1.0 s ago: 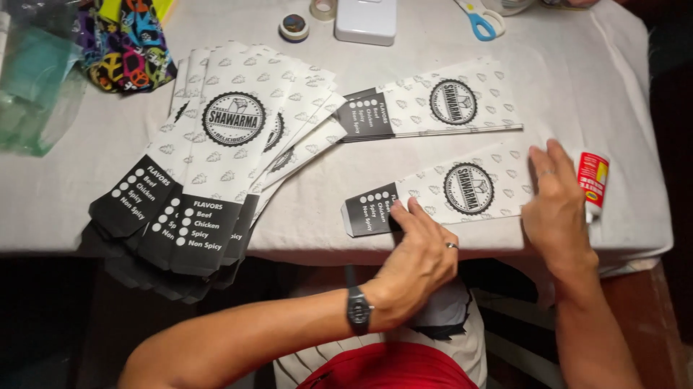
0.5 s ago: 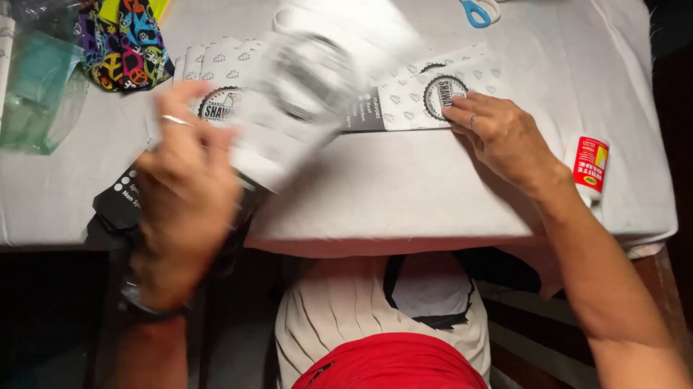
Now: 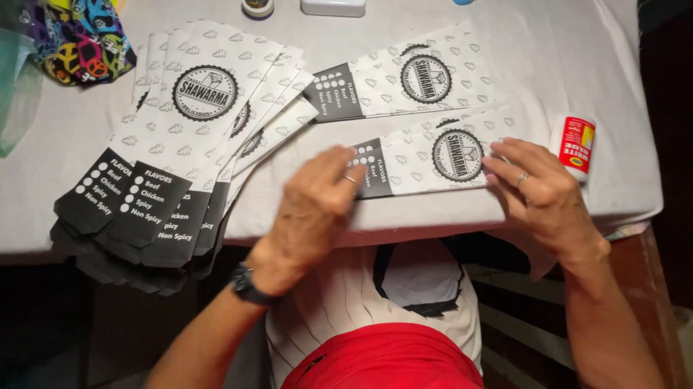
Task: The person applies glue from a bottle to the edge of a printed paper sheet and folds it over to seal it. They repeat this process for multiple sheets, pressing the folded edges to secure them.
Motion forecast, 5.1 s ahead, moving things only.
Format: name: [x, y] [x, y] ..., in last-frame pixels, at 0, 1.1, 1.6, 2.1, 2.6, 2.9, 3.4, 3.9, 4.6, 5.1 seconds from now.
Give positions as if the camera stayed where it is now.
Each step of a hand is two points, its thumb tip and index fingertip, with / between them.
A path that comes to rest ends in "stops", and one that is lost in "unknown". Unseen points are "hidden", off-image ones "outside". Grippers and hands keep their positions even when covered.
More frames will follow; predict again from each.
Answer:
white glue bottle with red label: [576, 149] [642, 146] [549, 166] [588, 170] [411, 186] [460, 179] [566, 205] [573, 189] [585, 162] [585, 162]
printed shawarma paper wrapper: [432, 161] [440, 161] [440, 162] [436, 159] [424, 147] [430, 157] [435, 164] [411, 201] [416, 179] [415, 179]
left hand: [349, 171]/[352, 169] [395, 183]/[386, 191] [388, 159]/[374, 165] [384, 152]/[370, 157] [377, 144]/[373, 147] [384, 176]/[384, 165] [398, 218]/[388, 195] [347, 218]/[362, 224] [371, 214]/[370, 213] [371, 214]/[368, 214]
right hand: [487, 180]/[482, 162] [624, 166]/[635, 152] [535, 181]/[577, 159] [571, 181]/[623, 167] [404, 208]/[435, 181] [451, 198]/[472, 170] [579, 203]/[570, 176] [546, 148]/[550, 145] [476, 199]/[474, 201] [476, 196]/[476, 199]

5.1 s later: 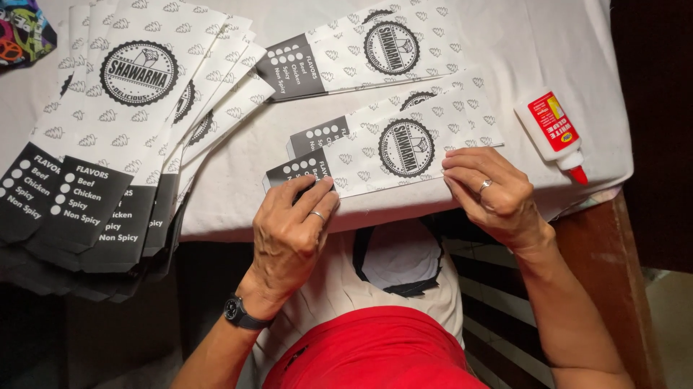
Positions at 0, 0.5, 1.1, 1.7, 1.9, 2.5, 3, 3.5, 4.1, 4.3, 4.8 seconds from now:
white glue bottle with red label: [552, 129] [552, 129] [552, 129] [552, 129] [570, 126] [614, 119] [620, 125] [621, 130] [554, 134] [556, 132] [529, 137]
printed shawarma paper wrapper: [379, 157] [376, 158] [379, 155] [369, 191] [190, 115] [113, 128] stops
printed shawarma paper wrapper: [394, 117] [394, 117] [394, 117] [394, 117] [394, 117] [411, 131] [411, 129] [412, 126] [412, 130] [410, 129] [403, 124]
left hand: [336, 197]/[334, 198] [352, 212]/[350, 193] [350, 187]/[319, 142] [330, 199]/[347, 168] [138, 144]/[118, 146] [364, 161]/[362, 143] [378, 167]/[364, 158] [355, 149]/[353, 163] [371, 121]/[351, 121] [369, 116]/[348, 121] [366, 111]/[347, 119]
right hand: [445, 171]/[444, 174] [398, 170]/[380, 135] [410, 180]/[427, 97] [475, 177]/[468, 97] [536, 133]/[538, 88] [625, 117]/[631, 109] [619, 129]/[656, 118] [626, 136]/[657, 118] [548, 137]/[593, 131] [546, 134]/[590, 132] [518, 142]/[562, 139]

